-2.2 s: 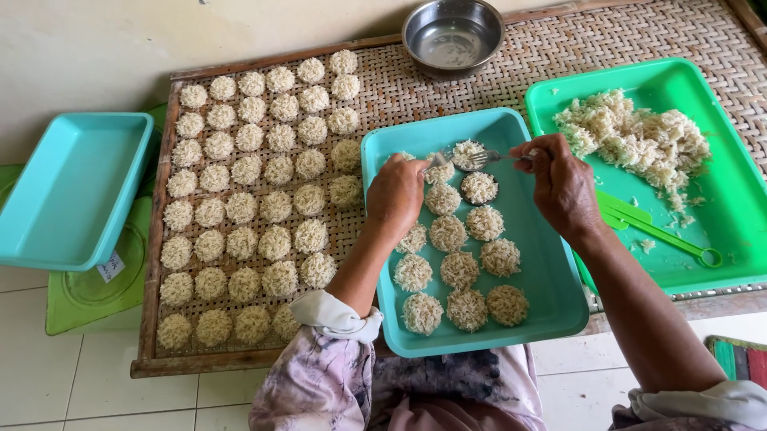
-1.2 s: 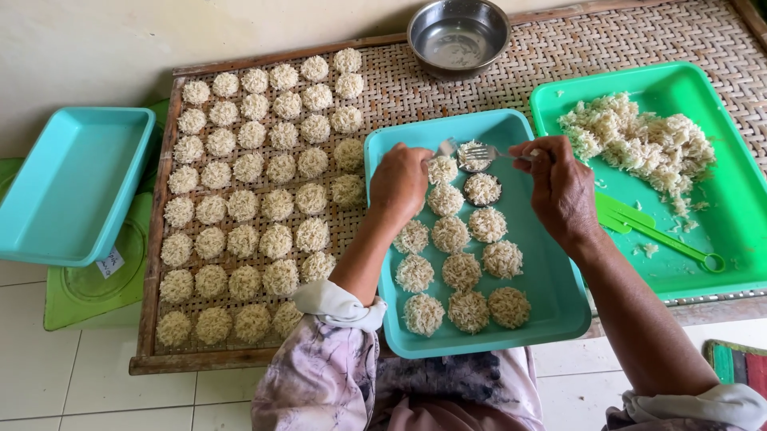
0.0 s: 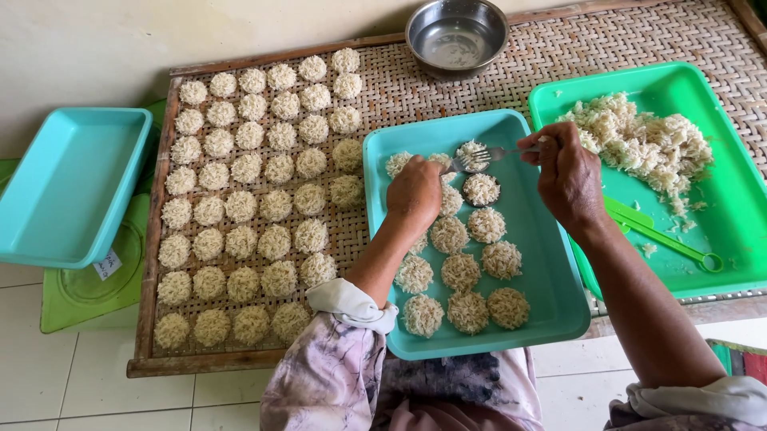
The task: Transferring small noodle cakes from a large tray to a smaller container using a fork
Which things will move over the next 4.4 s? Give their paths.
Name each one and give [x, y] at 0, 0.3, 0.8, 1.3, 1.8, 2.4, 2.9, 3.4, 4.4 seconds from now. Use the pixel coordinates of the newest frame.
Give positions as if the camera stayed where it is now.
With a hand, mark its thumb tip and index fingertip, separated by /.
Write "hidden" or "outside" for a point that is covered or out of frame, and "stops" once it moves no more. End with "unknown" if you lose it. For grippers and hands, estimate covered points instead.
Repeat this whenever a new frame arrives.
metal fork: [445, 170] [441, 164] [444, 168] [446, 172] [459, 176] [460, 174] [458, 176] [450, 169] [451, 168]
metal fork: [513, 151] [515, 148] [512, 153] [519, 164] [687, 162] [677, 180] [653, 169] [699, 145] [539, 139]
right hand: [546, 137]/[537, 142] [548, 134]/[538, 139] [541, 143]/[532, 147] [550, 155]/[541, 155] [721, 160]/[722, 161] [741, 181]/[735, 182] [724, 165]/[716, 168] outside [576, 125]/[562, 132]

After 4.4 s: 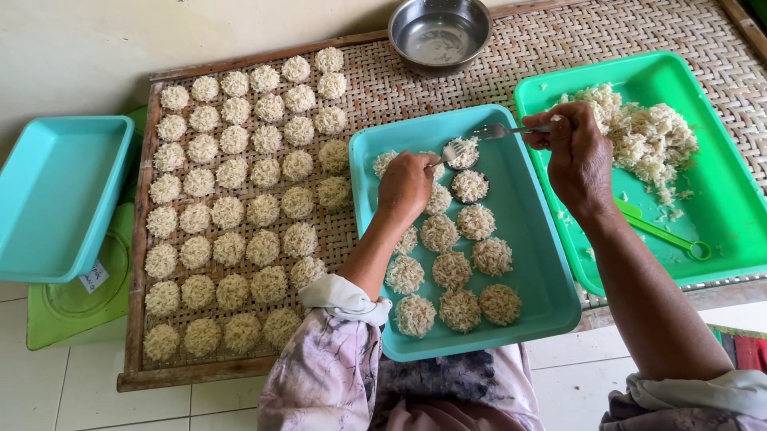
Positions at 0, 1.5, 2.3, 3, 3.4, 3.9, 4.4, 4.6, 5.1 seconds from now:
metal fork: [437, 162] [429, 191] [431, 166] [434, 160] [433, 160] [434, 152] [420, 165] [422, 166] [416, 158]
metal fork: [523, 129] [508, 174] [508, 144] [516, 130] [509, 134] [504, 140] [489, 146] [487, 134] [480, 137]
left hand: [429, 173]/[436, 164] [423, 202]/[432, 196] [422, 175]/[432, 167] [423, 168]/[431, 161] [423, 168]/[432, 162] [422, 164]/[432, 157] [416, 174]/[424, 166] [417, 177]/[424, 168] [406, 169]/[414, 161]
right hand: [559, 114]/[545, 122] [537, 164]/[527, 166] [536, 129]/[529, 133] [553, 117]/[543, 120] [540, 122]/[530, 126] [532, 125]/[523, 128] [508, 137]/[501, 139] [507, 126]/[501, 129] [495, 128]/[488, 128]

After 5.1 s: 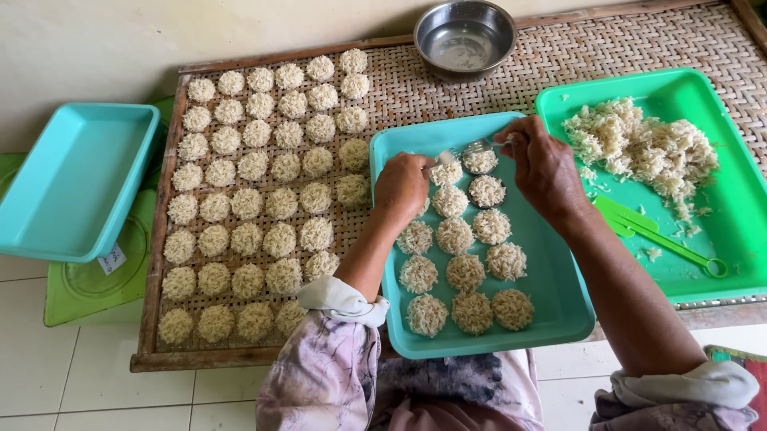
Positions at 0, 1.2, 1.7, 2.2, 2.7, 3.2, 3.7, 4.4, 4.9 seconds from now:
metal fork: [433, 163] [458, 165] [453, 165] [434, 160] [430, 158] [427, 159] [429, 166] [450, 162] [579, 250]
metal fork: [500, 145] [525, 152] [530, 142] [521, 142] [513, 128] [495, 137] [522, 143] [553, 130] [639, 235]
left hand: [423, 173]/[430, 165] [446, 175]/[455, 167] [441, 174]/[451, 167] [424, 171]/[432, 163] [417, 170]/[425, 162] [416, 171]/[423, 161] [421, 173]/[430, 167] [437, 176]/[444, 164] [574, 268]/[594, 235]
right hand: [515, 137]/[508, 136] [567, 142]/[558, 141] [560, 128]/[549, 132] [550, 124]/[542, 130] [535, 102]/[532, 111] [495, 112]/[495, 120] [552, 116]/[545, 122] [598, 115]/[597, 116] [654, 265]/[642, 260]

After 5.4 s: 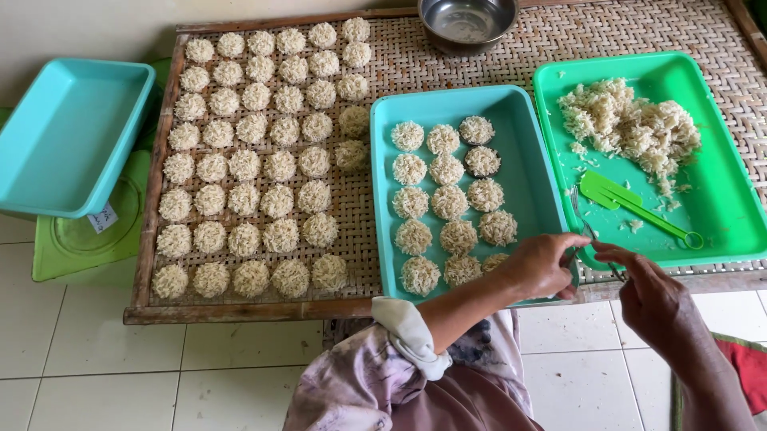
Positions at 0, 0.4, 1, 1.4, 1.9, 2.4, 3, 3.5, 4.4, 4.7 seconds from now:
metal fork: [570, 250] [493, 250] [355, 219] [351, 219] [346, 222] [357, 224] [386, 228] [401, 232] [381, 227] [377, 228]
metal ring mold: [476, 132] [476, 132] [466, 126] [464, 127] [462, 126] [502, 114] [632, 193] [613, 205] stops
left hand: [565, 281]/[585, 239] [474, 274]/[494, 230] [345, 260]/[347, 223] [339, 261]/[342, 225] [338, 264]/[339, 227] [349, 263]/[350, 231] [376, 264]/[383, 237] [390, 269]/[397, 241] [371, 264]/[377, 238] [365, 264]/[374, 237]
right hand: [632, 284]/[604, 256] [563, 157]/[557, 149] [459, 141]/[465, 107] [456, 142]/[470, 111] [471, 118]/[470, 110] [511, 102]/[506, 93] [643, 179]/[640, 178] [649, 180]/[633, 177] [468, 169]/[478, 136] [474, 172]/[488, 141]

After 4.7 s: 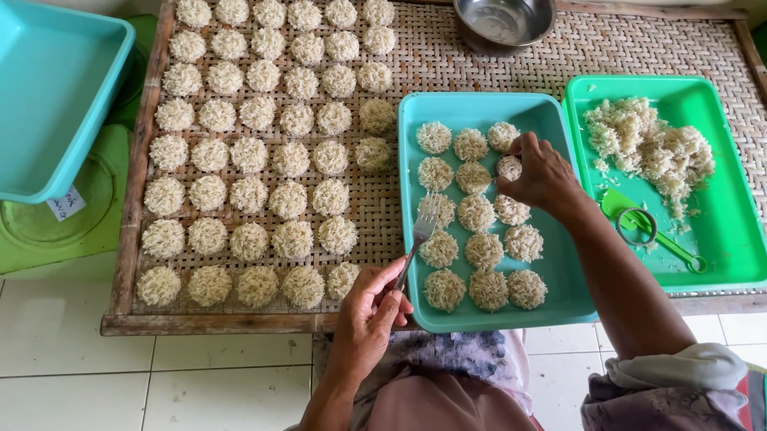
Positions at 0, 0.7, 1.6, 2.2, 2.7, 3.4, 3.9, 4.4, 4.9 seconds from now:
metal fork: [412, 253] [440, 256] [445, 261] [493, 263] [490, 259] [430, 250] [403, 245] [386, 230] [382, 234]
green plastic spatula: [656, 233] [656, 233] [657, 239] [762, 235] outside outside outside [762, 272] [593, 255]
metal ring mold: [512, 169] [648, 251] outside stops
green tray of loose noodle mixture: [662, 182] [662, 182] [662, 182] [662, 182] [626, 184] [695, 208] [732, 203] [740, 190] [751, 173]
left hand: [399, 295]/[408, 263] [427, 299]/[434, 268] [432, 305]/[436, 273] [475, 300]/[485, 273] [473, 298]/[479, 271] [418, 287]/[420, 260] [396, 282]/[398, 255] [394, 260]/[394, 253] [391, 267]/[398, 262]
right hand: [500, 185]/[517, 153] [666, 241]/[660, 231] [666, 253]/[677, 241] [753, 255]/outside outside outside outside unknown

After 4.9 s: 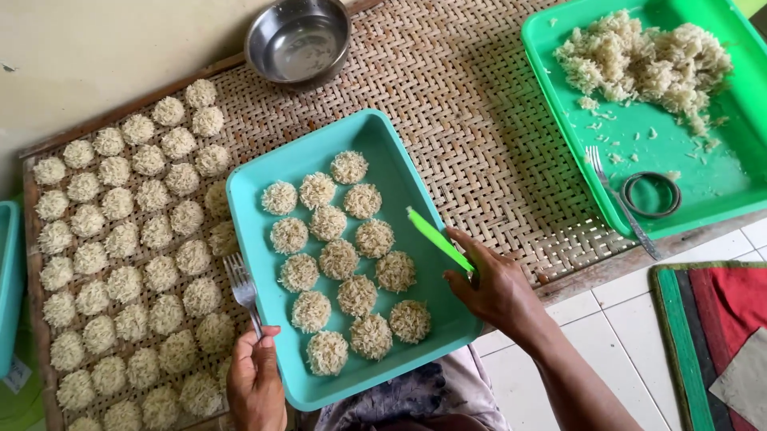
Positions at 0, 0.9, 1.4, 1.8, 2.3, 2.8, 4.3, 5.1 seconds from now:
metal fork: [253, 316] [307, 307] [270, 313] [272, 331] [283, 342] [259, 338] [255, 335] [235, 336]
green plastic spatula: [459, 256] [410, 126] [349, 55] [394, 118] [477, 233] [373, 185] [360, 134] [357, 124]
teal tray of noodle cakes: [358, 260] [377, 248] stops
left hand: [271, 343]/[281, 335] [308, 337]/[316, 333] [261, 345]/[283, 337] [270, 361]/[281, 342] [285, 376]/[296, 356] [261, 369]/[273, 350] [257, 364]/[267, 344] [240, 366]/[250, 346]
right hand: [452, 276]/[449, 229] [431, 138]/[408, 112] [363, 56]/[363, 44] [395, 47]/[395, 39] [495, 270]/[473, 252] [393, 182]/[374, 175] [382, 136]/[361, 129] [373, 119]/[348, 114]

